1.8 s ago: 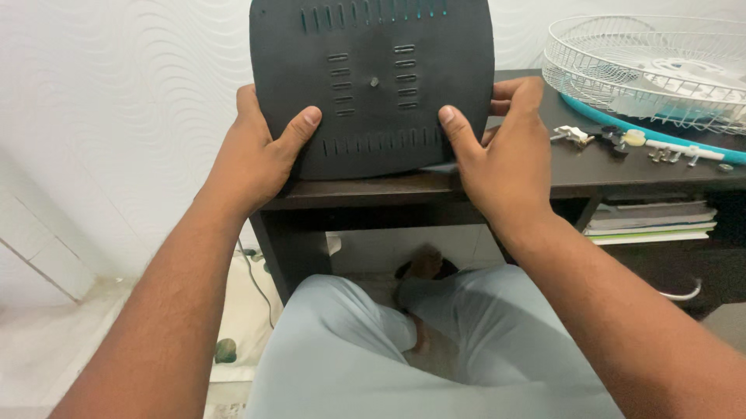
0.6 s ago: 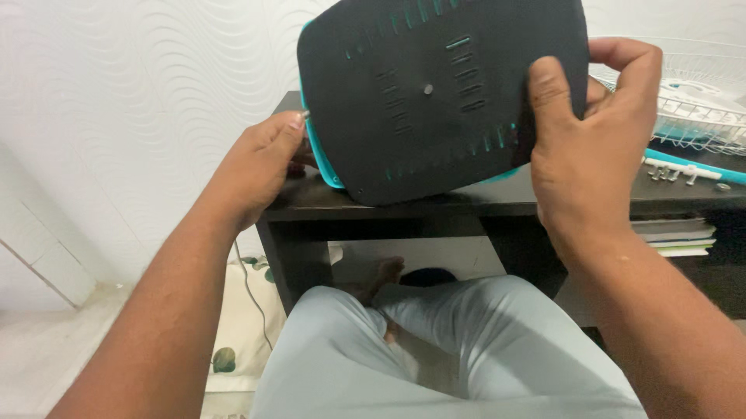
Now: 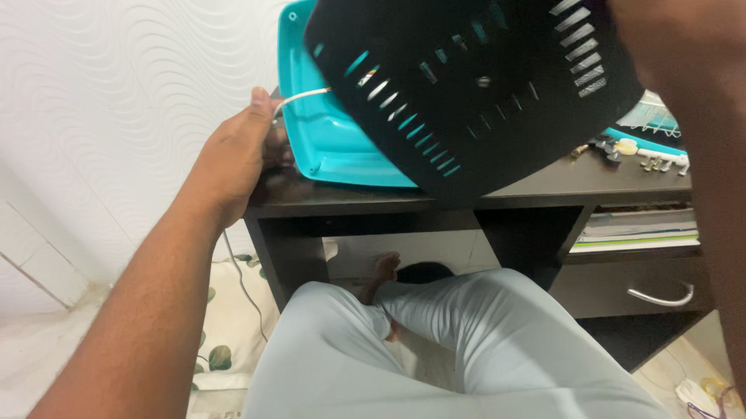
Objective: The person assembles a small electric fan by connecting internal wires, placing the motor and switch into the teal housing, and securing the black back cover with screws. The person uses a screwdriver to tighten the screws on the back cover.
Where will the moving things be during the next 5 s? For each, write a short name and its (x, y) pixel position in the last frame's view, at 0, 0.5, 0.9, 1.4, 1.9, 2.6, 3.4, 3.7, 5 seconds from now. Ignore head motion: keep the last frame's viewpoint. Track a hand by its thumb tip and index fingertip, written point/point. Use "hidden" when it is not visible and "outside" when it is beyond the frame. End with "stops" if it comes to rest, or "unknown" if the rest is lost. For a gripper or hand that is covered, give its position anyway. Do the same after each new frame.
black vented back cover: (480, 80) (398, 97) (393, 96) (392, 94) (406, 91) (414, 91) (409, 88) (405, 88) (404, 91)
teal fan housing: (344, 134) (508, 163) (533, 87) (519, 87) (288, 83) (296, 81) hidden hidden hidden
left hand: (259, 88)/(304, 116) (318, 122)/(314, 108) (326, 126)/(307, 116) (325, 119)/(267, 71) (343, 138)/(275, 75) (346, 177)/(279, 73) (307, 127)/(284, 69) (301, 132)/(275, 68) (297, 127)/(278, 75)
right hand: (502, 37)/(520, 15) (377, 32)/(389, 29) (399, 12)/(413, 31) (472, 93)/(530, 38) (473, 88)/(529, 48) (472, 97)/(537, 56) (464, 106)/(533, 55) (467, 105)/(530, 53) (481, 96)/(524, 66)

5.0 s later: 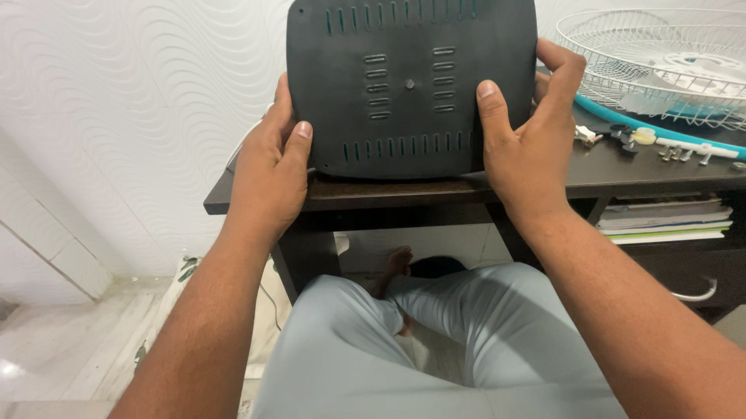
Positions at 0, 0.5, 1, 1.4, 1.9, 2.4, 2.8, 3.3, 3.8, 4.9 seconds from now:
black vented back cover: (409, 85) (407, 84) (405, 79) (409, 78) (420, 78) (423, 75) (422, 75) (401, 79) (413, 82) (410, 82)
teal fan housing: hidden hidden hidden hidden (327, 168) hidden hidden hidden (459, 174) hidden
left hand: (304, 124)/(285, 73) (303, 123)/(273, 59) (309, 125)/(270, 66) (311, 125)/(280, 71) (315, 54)/(294, 23) (341, 21)/(331, 7) (339, 4)/outside (306, 51)/(270, 40) (301, 69)/(284, 54) (307, 66)/(269, 36)
right hand: (488, 87)/(532, 55) (498, 81)/(532, 54) (509, 78)/(544, 22) (507, 73)/(548, 16) (511, 71)/(555, 16) (515, 68)/(551, 35) (514, 68)/(548, 59) (500, 76)/(521, 54) (523, 88)/(534, 56) (516, 70)/(526, 66)

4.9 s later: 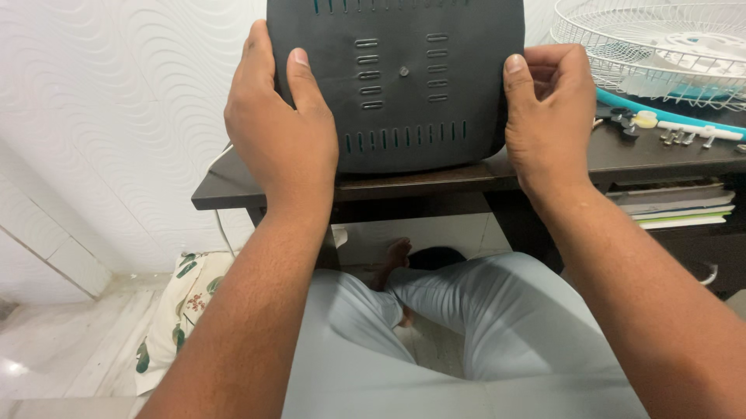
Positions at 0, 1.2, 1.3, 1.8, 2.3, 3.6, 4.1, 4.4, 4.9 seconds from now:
black vented back cover: (403, 72) (422, 77) (422, 76) (419, 77) (418, 77) (410, 65) (415, 63) (421, 65) (421, 66)
left hand: (296, 57)/(256, 26) (331, 5)/(321, 4) (334, 4)/(322, 7) outside/(312, 2) outside/(313, 3) outside/(351, 7) outside outside outside
right hand: (512, 58)/(523, 53) (544, 22)/(491, 59) (547, 20)/(494, 57) (506, 28)/(479, 47) (511, 22)/(485, 59) outside/(494, 11) outside/(496, 2) outside/(498, 3) outside

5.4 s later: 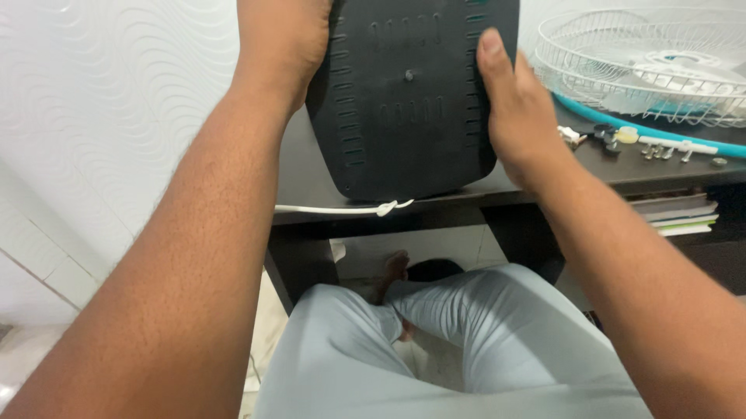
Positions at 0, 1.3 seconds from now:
black vented back cover: (409, 79) (413, 58)
left hand: outside (346, 27)/(330, 100)
right hand: (491, 46)/(469, 50) (478, 88)/(453, 90)

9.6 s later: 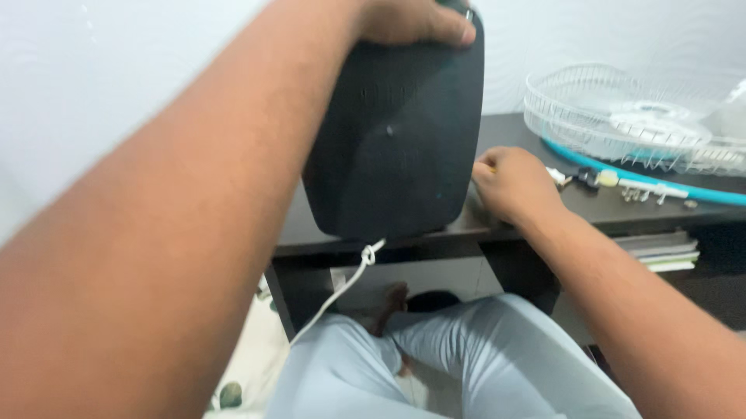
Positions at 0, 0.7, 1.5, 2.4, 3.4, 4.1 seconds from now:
yellow-handled screwdriver: (492, 170) outside outside outside outside outside
small metal screw: hidden outside outside outside (482, 1) outside
right hand: (473, 163)/(481, 170) outside outside outside outside outside

